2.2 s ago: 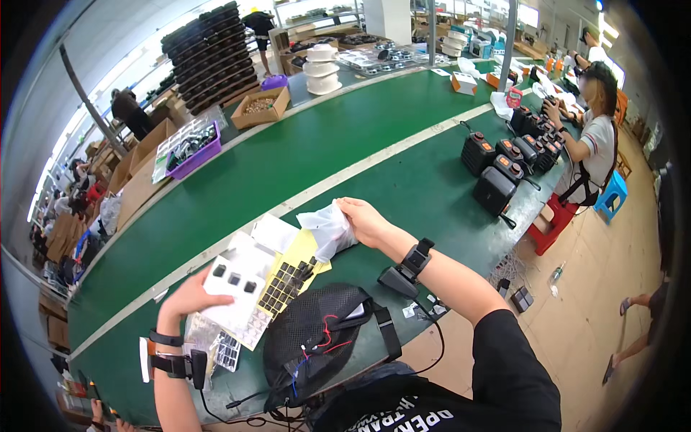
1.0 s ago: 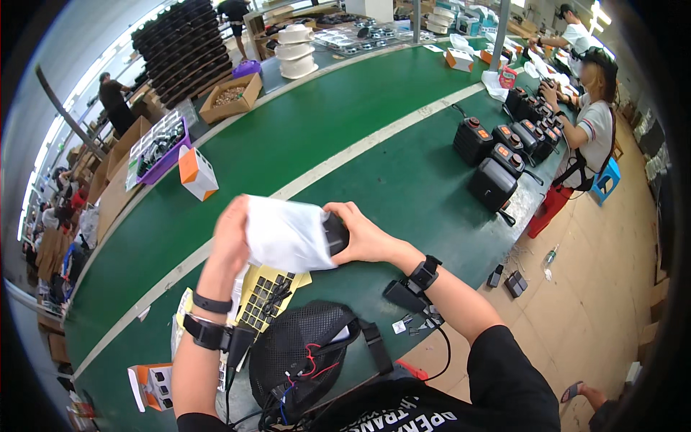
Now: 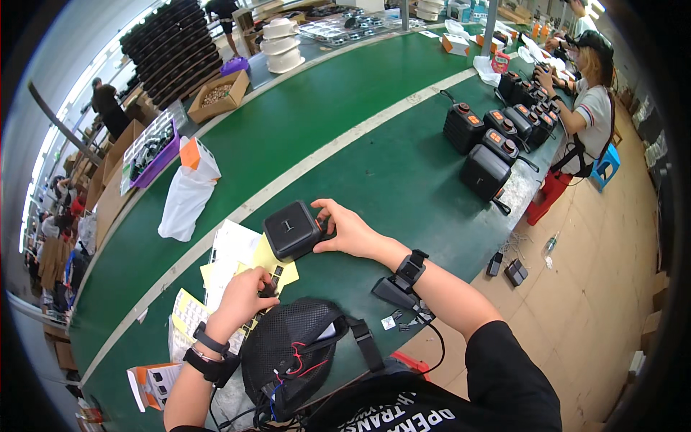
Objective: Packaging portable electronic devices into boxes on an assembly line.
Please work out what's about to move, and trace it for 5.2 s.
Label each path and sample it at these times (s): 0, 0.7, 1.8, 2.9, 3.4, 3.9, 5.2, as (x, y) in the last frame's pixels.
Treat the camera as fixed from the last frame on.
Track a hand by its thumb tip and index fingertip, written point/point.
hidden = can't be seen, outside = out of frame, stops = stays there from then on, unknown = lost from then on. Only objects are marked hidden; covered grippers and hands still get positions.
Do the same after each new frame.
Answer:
black portable speaker with orange buttons: (293, 230) (322, 207) (291, 216) (171, 372) (163, 356) (153, 347) (155, 350)
small coiled black cable: (267, 288) (134, 218) stops
left hand: (275, 297)/(267, 283) (284, 268)/(241, 236) (246, 332)/(213, 310) (148, 408)/(124, 317) (129, 376)/(130, 315) (156, 399)/(121, 330) (167, 405)/(125, 335)
right hand: (316, 250)/(316, 210) (354, 216)/(347, 192) (312, 233)/(293, 191) (170, 350)/(152, 290) (158, 337)/(153, 277) (177, 390)/(140, 279) (163, 321)/(148, 279)

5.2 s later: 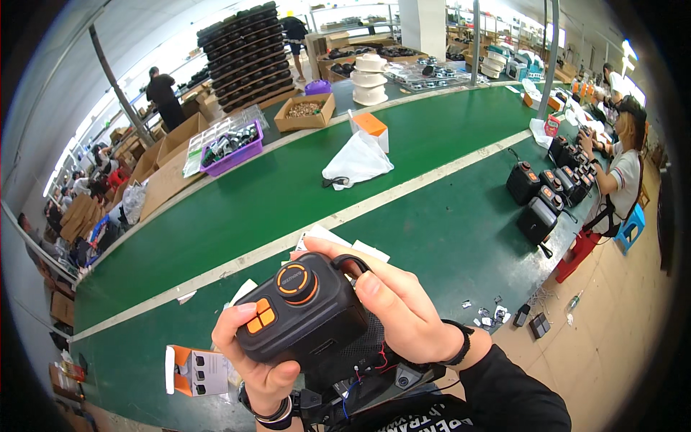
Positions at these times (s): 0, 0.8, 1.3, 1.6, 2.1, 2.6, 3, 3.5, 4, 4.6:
black portable speaker with orange buttons: (302, 315) (299, 299) (300, 321) (297, 301) (286, 279) (290, 274) (307, 276) (313, 282) (283, 274) (313, 243)
left hand: (292, 381)/(231, 302) (262, 352)/(219, 282) (299, 387)/(227, 330) (223, 321)/(228, 276) (208, 287)/(247, 265) (240, 282)/(283, 264) (221, 306)/(246, 256) unknown
right hand: (359, 276)/(317, 242) (324, 325)/(304, 242) (319, 367)/(290, 268) (321, 303)/(296, 249) (316, 256)/(287, 245) (281, 327)/(293, 240) (286, 342)/(312, 240) (281, 354)/(316, 244) (286, 325)/(300, 248) (300, 257)/(305, 221)

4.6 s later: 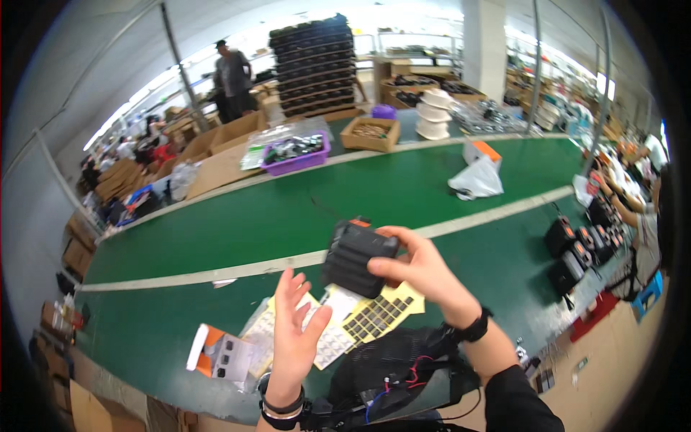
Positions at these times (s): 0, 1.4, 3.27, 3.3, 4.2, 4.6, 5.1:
black portable speaker with orange buttons: (360, 258) (435, 185) stops
white and orange product box: (221, 355) (218, 381) (317, 252) (311, 246) (344, 195) (369, 210) (350, 257)
white plastic sleeve bag: hidden hidden (416, 247) (417, 245) (441, 230) stops
black portable speaker with orange buttons: hidden hidden (417, 250) (416, 247) (439, 233) stops
left hand: (327, 310)/(291, 271) (243, 395)/(197, 367) (304, 234)/(313, 239) (294, 224)/(303, 228) (338, 214)/(313, 174) (354, 235)/(336, 195) (335, 246)/(330, 245)
right hand: (372, 266)/(377, 235) (252, 361)/(235, 358) (429, 238)/(415, 232) (429, 238)/(416, 231) (447, 229)/(438, 219) (449, 219)/(439, 210) (452, 224)/(444, 217)

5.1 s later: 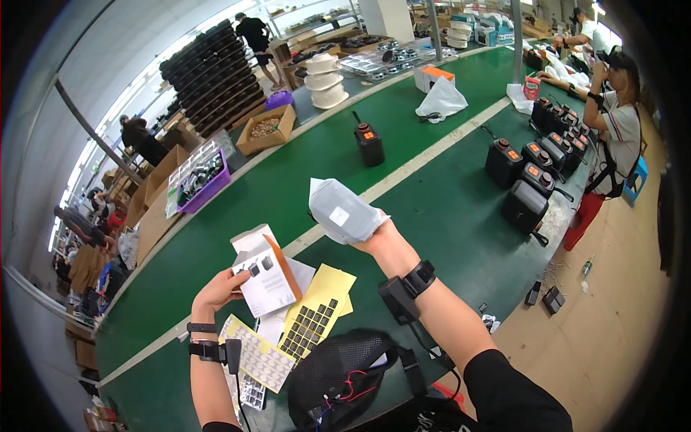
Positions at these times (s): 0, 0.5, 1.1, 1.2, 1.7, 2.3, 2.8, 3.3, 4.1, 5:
white and orange product box: (266, 275) (193, 215) (253, 212) stops
white plastic sleeve bag: (344, 212) (343, 212) (305, 247) (291, 253) (280, 255) (254, 241) (203, 225) (220, 229) stops
black portable speaker with orange buttons: (345, 214) (347, 213) (305, 247) (296, 252) (291, 249) (305, 223) (308, 216) (316, 205) (253, 317) (243, 373)
small coiled black cable: hidden hidden hidden hidden hidden hidden (296, 258) (266, 236) (232, 265) (232, 265)
left hand: (247, 271)/(249, 268) (198, 228)/(229, 234) (254, 248)/(290, 245) (256, 257)/(267, 253) (243, 231)/(244, 220) (194, 220)/(204, 210) (203, 244)/(192, 256) (251, 234)/(257, 231) (213, 357)/(238, 307) (196, 409)/(178, 354)
right hand: (358, 200)/(347, 197) (359, 202)/(347, 199) (338, 206)/(320, 216) (331, 212)/(308, 222) (316, 223)/(283, 235) (329, 212)/(296, 227) (330, 211)/(308, 224) (333, 206)/(320, 213) (273, 309)/(260, 284) (215, 378)/(208, 329)

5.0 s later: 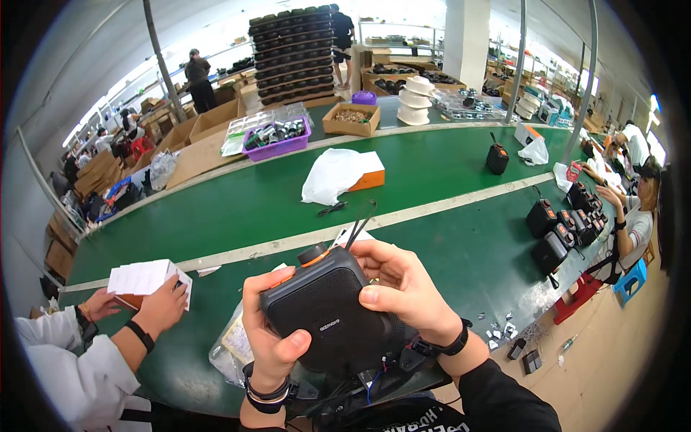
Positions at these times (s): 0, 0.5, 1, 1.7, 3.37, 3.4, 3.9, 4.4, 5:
black portable speaker with orange buttons: (326, 314) (302, 278) (331, 255) (332, 271) (388, 183) stops
left hand: (307, 333)/(281, 269) (246, 267)/(291, 254) (276, 281)/(279, 242) (315, 296)/(308, 263) outside outside (306, 408)/(311, 409) (302, 420)/(308, 419) outside
right hand: (352, 295)/(341, 249) (346, 267)/(331, 233) (328, 295)/(381, 204) (349, 279)/(350, 232) (499, 349)/(495, 339) (498, 352)/(495, 343) (445, 338)/(442, 331) (443, 369)/(441, 360) (446, 401)/(437, 394)

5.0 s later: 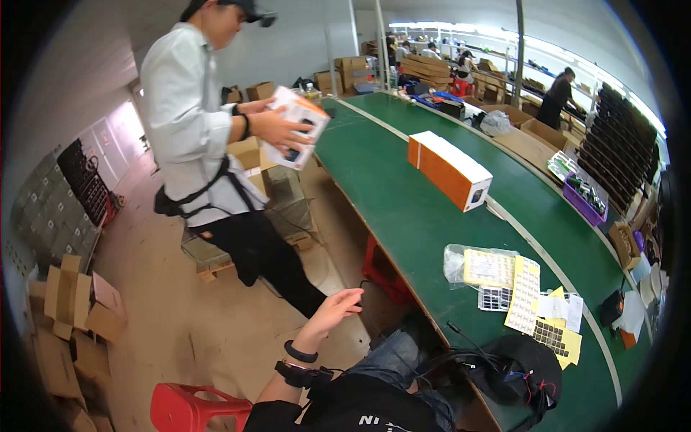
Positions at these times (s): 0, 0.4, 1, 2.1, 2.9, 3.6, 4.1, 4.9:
white and orange product box: hidden hidden (411, 219) (411, 219) (444, 225) (527, 239) (484, 259) (421, 229)
left hand: (356, 293)/(361, 291) (367, 306)/(390, 302) (364, 301)/(386, 305) (395, 243)/(387, 215) (419, 230)/(416, 218) (471, 119)/(494, 138) (412, 42)/(414, 52) (313, 72)/(365, 92)

